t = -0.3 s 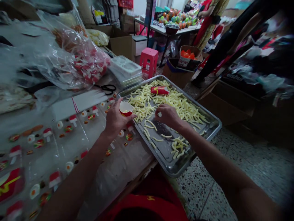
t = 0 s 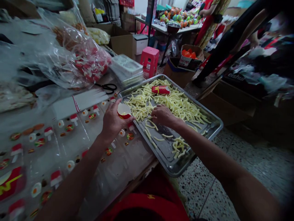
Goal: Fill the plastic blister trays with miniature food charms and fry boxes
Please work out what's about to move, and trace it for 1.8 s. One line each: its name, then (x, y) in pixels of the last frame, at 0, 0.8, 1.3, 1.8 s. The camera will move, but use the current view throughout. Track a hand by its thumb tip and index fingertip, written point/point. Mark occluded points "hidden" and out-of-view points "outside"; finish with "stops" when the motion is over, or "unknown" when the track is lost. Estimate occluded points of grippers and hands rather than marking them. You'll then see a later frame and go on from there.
red and white miniature fry box: (124, 111) (141, 122) (155, 115) (144, 111)
small bunch of yellow miniature fries: hidden (152, 122) (148, 117) (144, 110)
left hand: (134, 117)/(123, 100) (143, 129)/(141, 110) (158, 118)/(155, 102) (154, 117)/(144, 99)
right hand: (154, 119)/(153, 118) (154, 121)/(153, 120) (157, 112)/(152, 112) (164, 122)/(165, 118)

